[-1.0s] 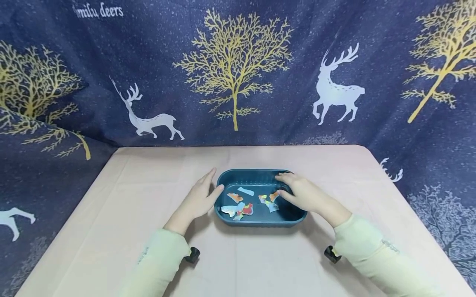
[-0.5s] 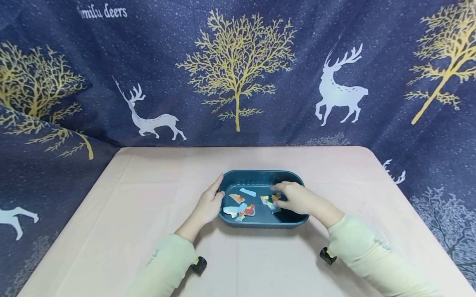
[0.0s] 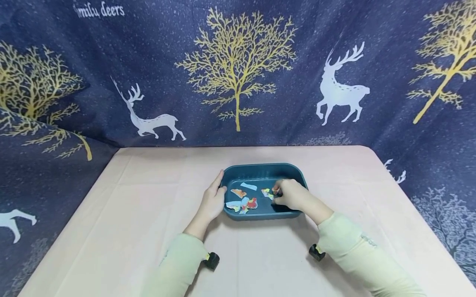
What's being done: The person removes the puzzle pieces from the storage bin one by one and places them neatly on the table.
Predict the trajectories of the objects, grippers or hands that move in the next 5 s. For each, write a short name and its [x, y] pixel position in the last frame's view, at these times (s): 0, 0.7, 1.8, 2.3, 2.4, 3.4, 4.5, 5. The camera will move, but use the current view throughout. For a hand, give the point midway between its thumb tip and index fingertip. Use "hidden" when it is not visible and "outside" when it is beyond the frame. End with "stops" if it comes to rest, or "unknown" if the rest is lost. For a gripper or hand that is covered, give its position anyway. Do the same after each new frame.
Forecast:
light blue and yellow puzzle piece: [269, 195] [268, 195] [267, 192] [271, 187] [274, 185] [294, 171] [314, 166] [321, 166]
right hand: [272, 197] [274, 201] [274, 191] [278, 185] [280, 183] [303, 169] [321, 163] [329, 163]

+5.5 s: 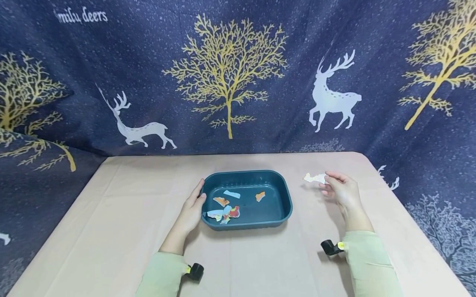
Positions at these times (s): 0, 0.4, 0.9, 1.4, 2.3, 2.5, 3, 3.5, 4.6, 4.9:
light blue and yellow puzzle piece: [315, 178] [313, 182] [309, 184] stops
right hand: [325, 175] [323, 179] [322, 180] [325, 178] [307, 173] [301, 173] [279, 174] [258, 184] [255, 196] [256, 196]

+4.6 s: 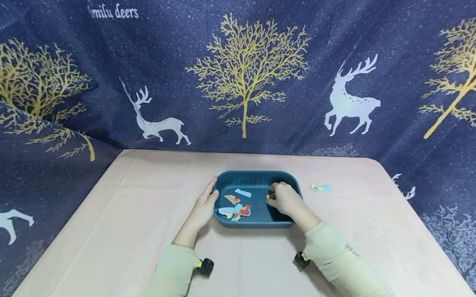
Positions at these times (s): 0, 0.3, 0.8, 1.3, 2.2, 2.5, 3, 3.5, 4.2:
small orange puzzle piece: [271, 197] [271, 198] [272, 196] [273, 193] [298, 186] [304, 186] [317, 184] [329, 183] [338, 186]
right hand: [267, 196] [268, 196] [268, 197] [274, 188] [304, 182] [310, 183] [324, 182] [336, 181] [346, 182]

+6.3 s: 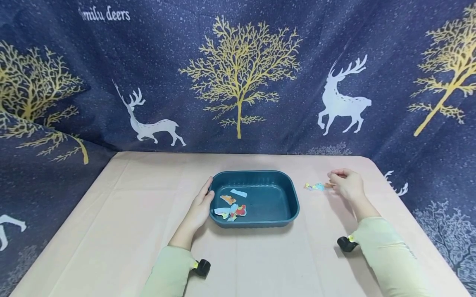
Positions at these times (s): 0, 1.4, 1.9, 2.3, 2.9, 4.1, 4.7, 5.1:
right hand: [331, 173] [281, 176] [264, 182] [255, 186] [243, 192] [242, 208] [243, 207] [245, 202]

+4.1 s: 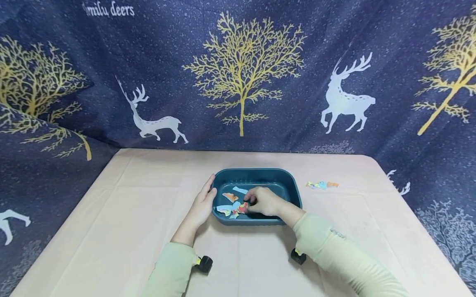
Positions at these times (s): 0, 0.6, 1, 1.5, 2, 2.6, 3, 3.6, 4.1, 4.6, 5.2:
red and yellow puzzle piece: [243, 208] [243, 208] [245, 202] [252, 198] [265, 192] [279, 186] [290, 184] [305, 184] [320, 184] [333, 182] [345, 182]
right hand: [244, 206] [245, 205] [248, 200] [255, 195] [267, 189] [282, 183] [294, 181] [310, 180] [324, 180] [339, 179] [351, 178]

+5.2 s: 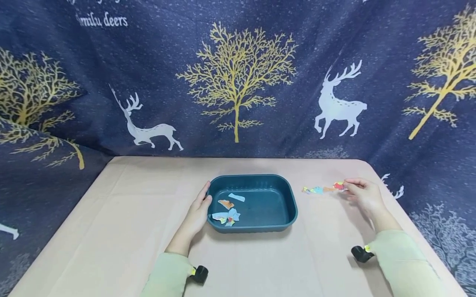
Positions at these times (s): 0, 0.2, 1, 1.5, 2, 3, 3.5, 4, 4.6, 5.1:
right hand: [345, 183] [345, 183] [347, 186] [349, 187] [344, 182] [322, 179] [309, 179] [295, 179] [277, 181] [258, 187]

